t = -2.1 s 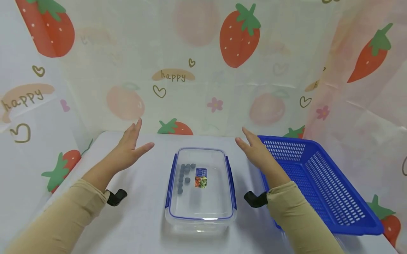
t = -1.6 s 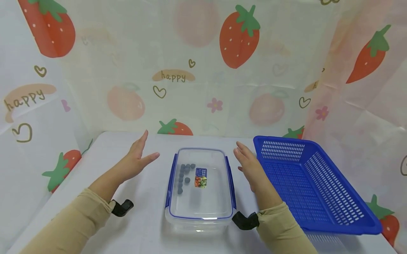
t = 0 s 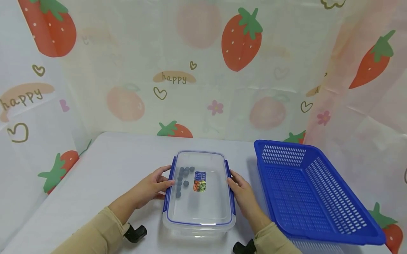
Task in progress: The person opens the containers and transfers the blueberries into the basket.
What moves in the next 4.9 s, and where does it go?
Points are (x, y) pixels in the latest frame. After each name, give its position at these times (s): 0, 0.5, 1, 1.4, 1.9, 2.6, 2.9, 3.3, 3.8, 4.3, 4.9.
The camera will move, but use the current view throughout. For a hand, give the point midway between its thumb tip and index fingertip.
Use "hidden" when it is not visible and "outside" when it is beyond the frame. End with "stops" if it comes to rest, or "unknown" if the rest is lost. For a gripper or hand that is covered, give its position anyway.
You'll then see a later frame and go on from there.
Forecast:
left hand: (174, 170) (174, 171) (173, 172) (173, 172) (170, 175) (167, 178) (168, 176) (175, 174) stops

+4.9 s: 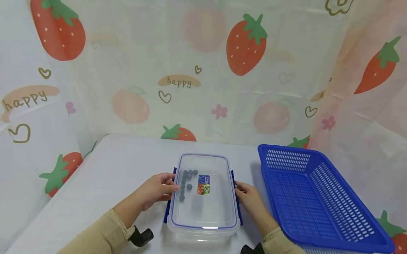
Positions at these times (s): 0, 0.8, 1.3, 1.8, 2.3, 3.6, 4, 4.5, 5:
clear plastic lid with blue rim and label: (203, 189) (203, 189) (204, 189) (204, 189) (204, 189) (205, 187) (205, 188) (206, 186) (208, 181)
right hand: (230, 181) (228, 177) (224, 178) (224, 177) (224, 177) (226, 175) (227, 176) (228, 174) (233, 168)

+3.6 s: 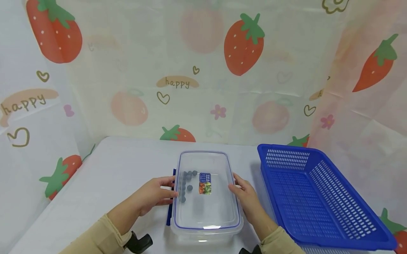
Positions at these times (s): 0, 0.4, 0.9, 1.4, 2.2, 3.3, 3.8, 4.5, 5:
clear plastic lid with blue rim and label: (205, 188) (205, 188) (206, 186) (208, 182) (178, 163) (114, 164) (103, 171) (98, 183) (111, 189)
left hand: (179, 181) (180, 181) (181, 178) (180, 175) (148, 159) (84, 165) (74, 175) (68, 182) (87, 187)
right hand: (226, 175) (227, 176) (228, 174) (233, 168) (209, 149) (151, 153) (141, 156) (137, 171) (144, 180)

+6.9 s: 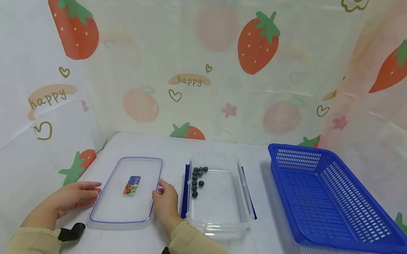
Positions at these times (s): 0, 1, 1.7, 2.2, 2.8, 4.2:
left hand: (106, 185) (124, 162) (151, 159) (168, 164) (187, 174) (191, 180)
right hand: (157, 181) (156, 150) (196, 126) (211, 142) (211, 154) (198, 155)

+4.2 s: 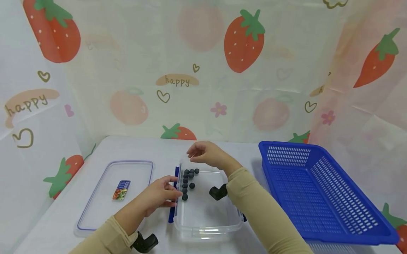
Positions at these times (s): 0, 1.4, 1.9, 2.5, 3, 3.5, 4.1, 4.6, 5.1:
blueberry: (192, 186) (192, 186) (192, 186) (192, 188) (192, 190) (187, 180) (199, 152) (239, 137) (268, 139)
right hand: (188, 156) (188, 176) (190, 180) (192, 184) (192, 186) (188, 178) (198, 153) (234, 138) (262, 141)

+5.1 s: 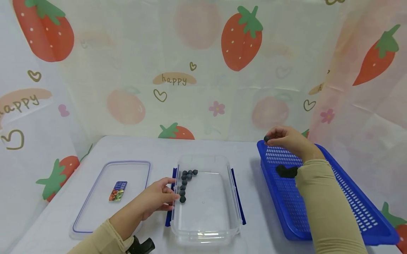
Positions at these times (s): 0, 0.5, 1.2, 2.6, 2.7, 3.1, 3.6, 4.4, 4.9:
blueberry: (266, 139) (278, 149) (282, 159) hidden hidden hidden hidden hidden hidden
right hand: (260, 140) (271, 150) (276, 158) (234, 139) (227, 140) (207, 146) (193, 154) (193, 165) (195, 169)

